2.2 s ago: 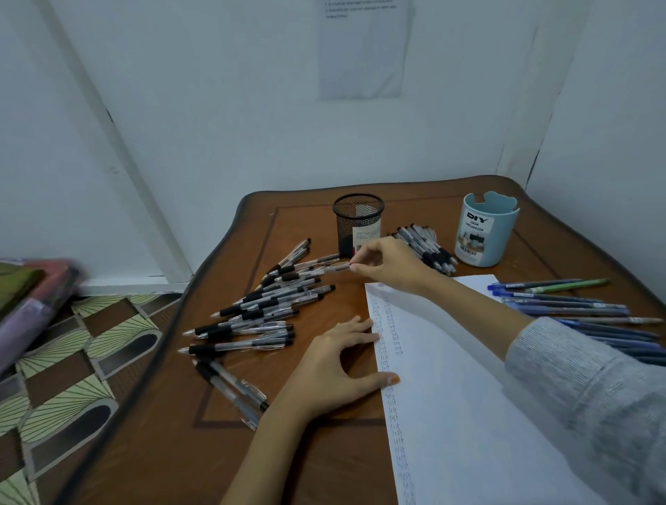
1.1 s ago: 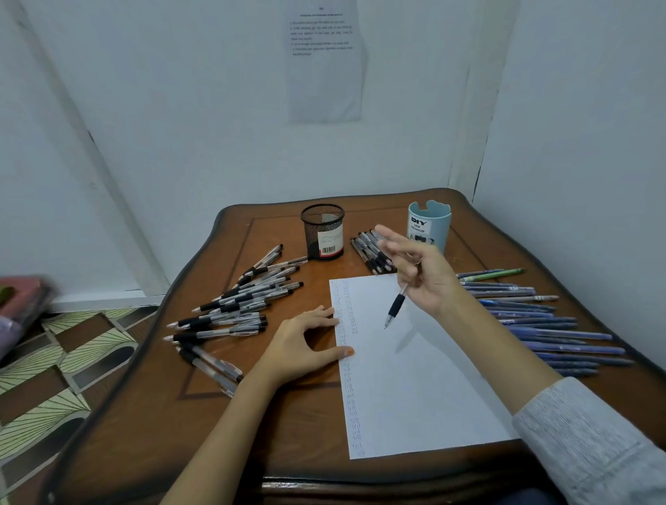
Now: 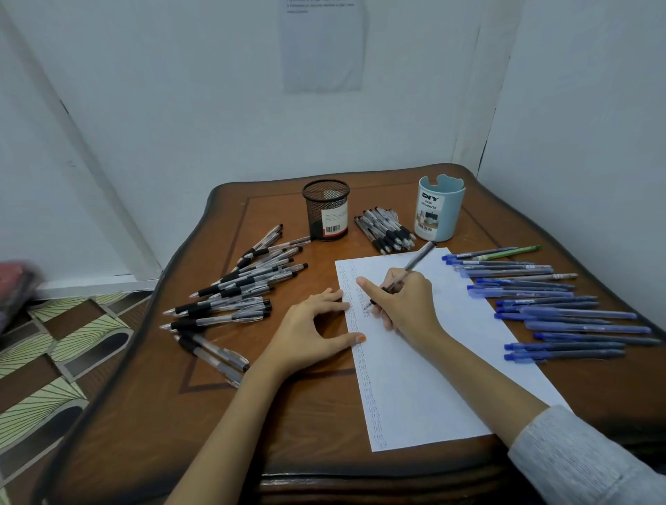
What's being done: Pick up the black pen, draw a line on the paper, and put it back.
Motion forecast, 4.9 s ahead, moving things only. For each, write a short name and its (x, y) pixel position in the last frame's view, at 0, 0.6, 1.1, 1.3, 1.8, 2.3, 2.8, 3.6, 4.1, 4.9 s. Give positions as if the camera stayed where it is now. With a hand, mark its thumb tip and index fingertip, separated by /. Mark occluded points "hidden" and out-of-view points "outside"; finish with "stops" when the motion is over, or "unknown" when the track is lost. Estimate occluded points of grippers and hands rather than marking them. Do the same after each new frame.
black-grip clear pen: (401, 275) (396, 278) (397, 278) (399, 278) (399, 277) (409, 265) (392, 275) (393, 216) (384, 223) hidden
right hand: (360, 278)/(376, 296) (367, 291)/(378, 302) (370, 292)/(382, 302) (368, 292)/(380, 301) (369, 291)/(380, 299) (396, 251)/(386, 261) (386, 261)/(371, 263) (398, 219)/(401, 216) (391, 218)/(395, 222) (306, 265)/(297, 257)

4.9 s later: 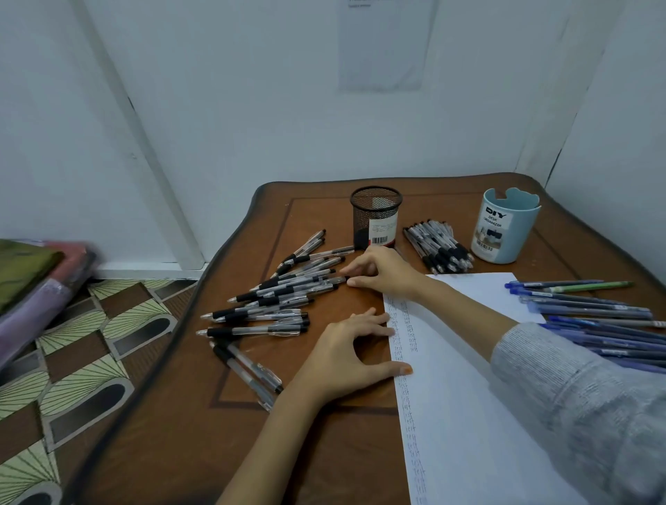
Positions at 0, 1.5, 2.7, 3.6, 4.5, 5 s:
black-grip clear pen: (310, 288) (478, 307) (454, 310) stops
right hand: (348, 279)/(339, 269) (471, 255)/(448, 260) (418, 320)/(432, 332) (418, 320)/(432, 333) (421, 319)/(433, 333) (455, 283)/(434, 292)

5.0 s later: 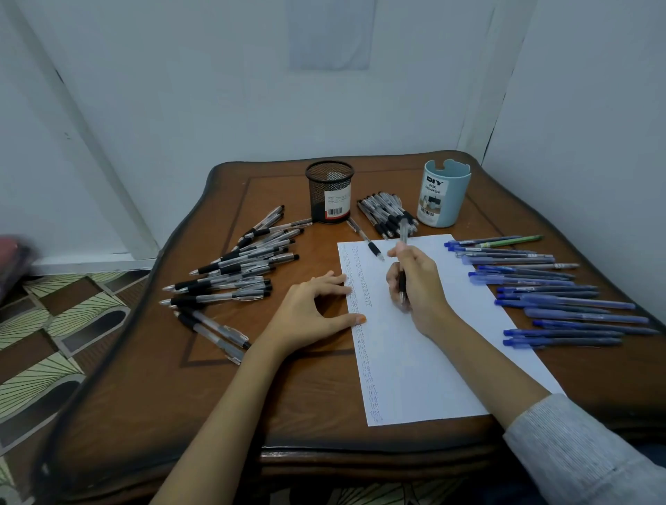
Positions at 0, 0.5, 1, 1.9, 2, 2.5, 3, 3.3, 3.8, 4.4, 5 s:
black-grip clear pen: (403, 262) (397, 269) (399, 230) hidden hidden hidden hidden hidden hidden hidden hidden
black-grip clear pen: hidden hidden hidden hidden hidden (271, 241) (273, 245) (316, 215) (404, 243) (409, 264) (405, 266)
right hand: (400, 241)/(383, 251) (388, 243)/(385, 250) (392, 247)/(394, 226) (367, 233)/(376, 230) (367, 229)/(376, 229) (317, 227)/(312, 219) (305, 234)/(303, 232) (330, 197)/(329, 199) (403, 190)/(400, 194) (392, 239)/(371, 263) (376, 276)/(389, 288)

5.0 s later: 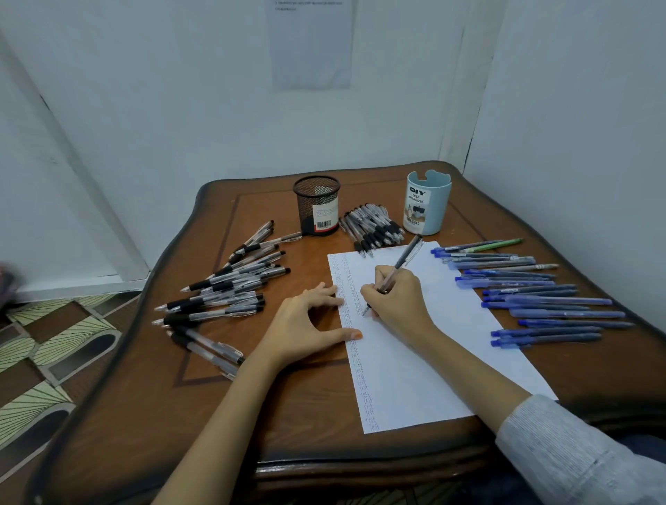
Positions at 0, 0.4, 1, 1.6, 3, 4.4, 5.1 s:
left hand: (361, 332)/(348, 295) (361, 332)/(349, 297) (360, 333)/(349, 298) (360, 333)/(350, 299) (359, 331)/(350, 300) (335, 305)/(331, 309) (195, 349)/(202, 338)
right hand: (367, 286)/(379, 296) (361, 287)/(373, 296) (364, 287)/(376, 297) (365, 288)/(378, 296) (383, 263)/(362, 263) (370, 286)/(366, 278) (224, 346)/(231, 343)

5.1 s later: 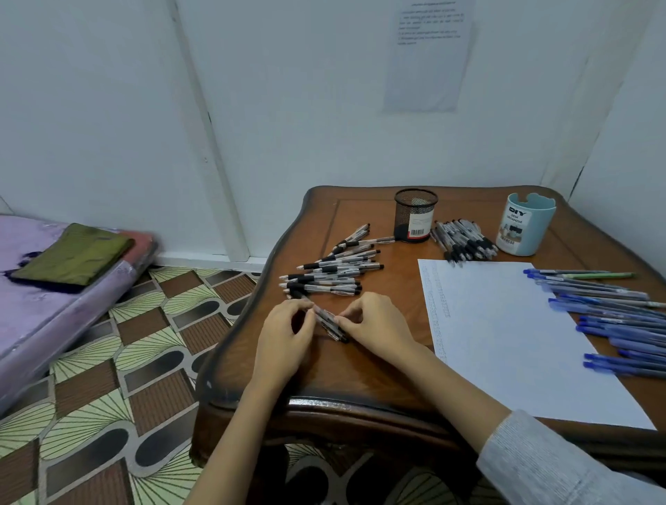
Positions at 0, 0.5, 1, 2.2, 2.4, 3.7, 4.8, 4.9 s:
black-grip clear pen: (326, 315) (342, 300) (495, 284) (514, 310) (500, 287) (489, 291) stops
left hand: (312, 310)/(317, 303) (308, 308)/(316, 302) (404, 314)/(410, 309) (446, 339)/(444, 320) (452, 341)/(443, 314) stops
right hand: (332, 313)/(335, 314) (372, 294)/(370, 289) (508, 229)/(492, 255) (494, 258)/(463, 268) (501, 262)/(458, 279) (460, 298)/(468, 309) (463, 296)/(473, 306) (462, 295)/(473, 305)

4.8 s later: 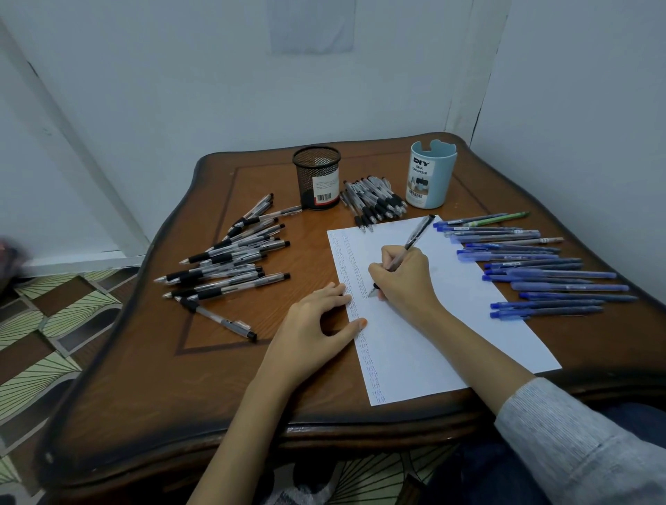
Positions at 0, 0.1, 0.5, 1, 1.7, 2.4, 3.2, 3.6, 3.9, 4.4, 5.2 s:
black-grip clear pen: (403, 255) (402, 255) (409, 245) (394, 251) (380, 201) (366, 200) hidden hidden hidden hidden hidden
black-grip clear pen: (219, 320) (219, 320) (219, 320) (219, 320) (219, 320) (219, 320) (223, 322) (228, 296) (328, 275) (391, 267) (406, 249)
left hand: (364, 320)/(352, 288) (364, 320)/(352, 287) (364, 320)/(352, 289) (362, 319)/(353, 290) (354, 306)/(350, 274) (354, 306)/(348, 275) (185, 323)/(186, 303) (193, 335)/(179, 311) (206, 336)/(208, 314) (308, 312)/(315, 297) (361, 319)/(356, 297)
right hand: (375, 264)/(385, 274) (374, 263)/(384, 274) (389, 230)/(386, 242) (388, 237)/(370, 238) (381, 200)/(384, 195) (372, 197)/(366, 197) (235, 325)/(249, 314) (250, 279)/(253, 281) (324, 212)/(313, 228) (378, 208)/(361, 215) (362, 248)/(384, 270)

